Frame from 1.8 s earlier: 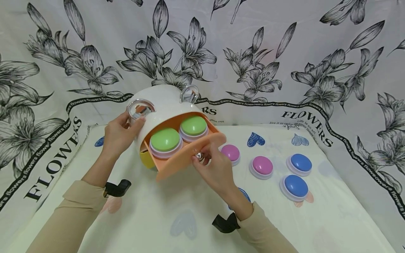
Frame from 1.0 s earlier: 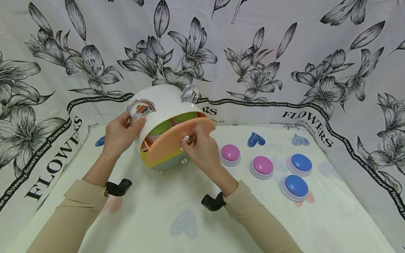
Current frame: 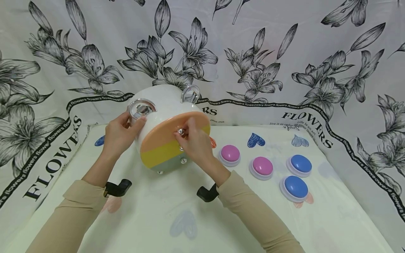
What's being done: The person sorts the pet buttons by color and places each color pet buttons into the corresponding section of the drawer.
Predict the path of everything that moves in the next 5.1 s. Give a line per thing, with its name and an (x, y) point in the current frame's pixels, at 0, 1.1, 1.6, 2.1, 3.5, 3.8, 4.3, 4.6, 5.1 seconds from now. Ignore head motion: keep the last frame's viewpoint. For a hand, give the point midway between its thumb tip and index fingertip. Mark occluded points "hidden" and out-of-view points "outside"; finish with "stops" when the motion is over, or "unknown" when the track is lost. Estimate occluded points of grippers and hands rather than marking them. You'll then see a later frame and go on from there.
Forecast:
yellow drawer: (173, 148) (175, 147) (175, 147) (177, 149) (183, 156) (184, 158) (186, 160) stops
right hand: (175, 131) (177, 148) (177, 148) (180, 152) (189, 170) (192, 173) (193, 178) (195, 180) (196, 183)

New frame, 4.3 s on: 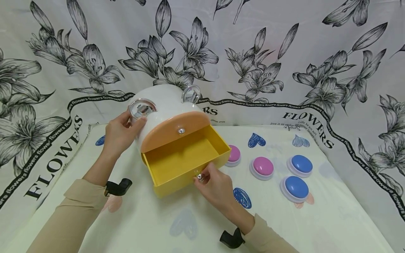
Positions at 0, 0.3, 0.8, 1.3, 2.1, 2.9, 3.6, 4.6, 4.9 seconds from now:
pink pet button: (263, 167) (263, 167) (263, 167) (263, 167) (263, 167) (263, 167) (262, 166) (261, 163) (260, 154)
right hand: (194, 178) (196, 180) (197, 183) (198, 183) (224, 169) (260, 157) (262, 165) (260, 161) (259, 153)

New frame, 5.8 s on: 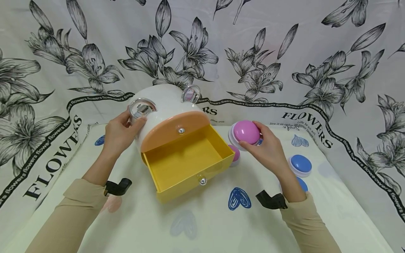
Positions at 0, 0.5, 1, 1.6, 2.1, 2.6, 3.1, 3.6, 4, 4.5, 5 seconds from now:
pink pet button: (245, 134) (220, 137) (200, 145) (181, 157) (172, 164) (168, 167) (166, 169) (168, 168) stops
right hand: (243, 133) (217, 137) (196, 144) (176, 158) (167, 165) (164, 166) (164, 169) (161, 165) (170, 159) (191, 142) (221, 122)

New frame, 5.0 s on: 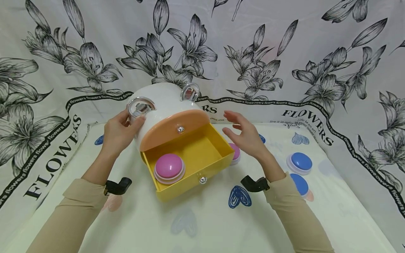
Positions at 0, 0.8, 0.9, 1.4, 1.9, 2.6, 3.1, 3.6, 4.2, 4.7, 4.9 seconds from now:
pink pet button: (235, 153) (235, 153) (235, 153) (235, 151) (235, 151) (235, 144) (238, 134) (234, 127) (214, 134) (202, 146) (199, 147)
right hand: (220, 121) (229, 144) (229, 145) (229, 151) (228, 152) (234, 144) (237, 134) (234, 127) (212, 134) (198, 145) (194, 148)

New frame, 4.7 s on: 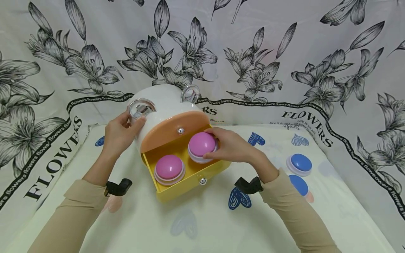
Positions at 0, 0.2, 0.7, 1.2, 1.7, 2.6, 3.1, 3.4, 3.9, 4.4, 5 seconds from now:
pink pet button: (202, 147) (199, 148) (194, 152) (196, 153) stops
right hand: (198, 146) (194, 148) (188, 153) (193, 154) (196, 156) (199, 143) (210, 161) (211, 172) (201, 186) (197, 182) (197, 180)

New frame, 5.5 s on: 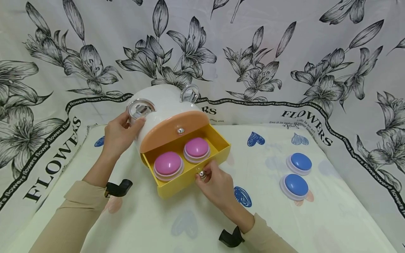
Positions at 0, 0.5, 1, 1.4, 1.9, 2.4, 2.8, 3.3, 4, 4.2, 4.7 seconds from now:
yellow drawer: (185, 160) (183, 157) (179, 152) (177, 150) (175, 147) stops
right hand: (196, 174) (190, 166) (184, 157) (179, 153) (177, 149) (176, 148) (176, 148) (179, 156) (178, 162) stops

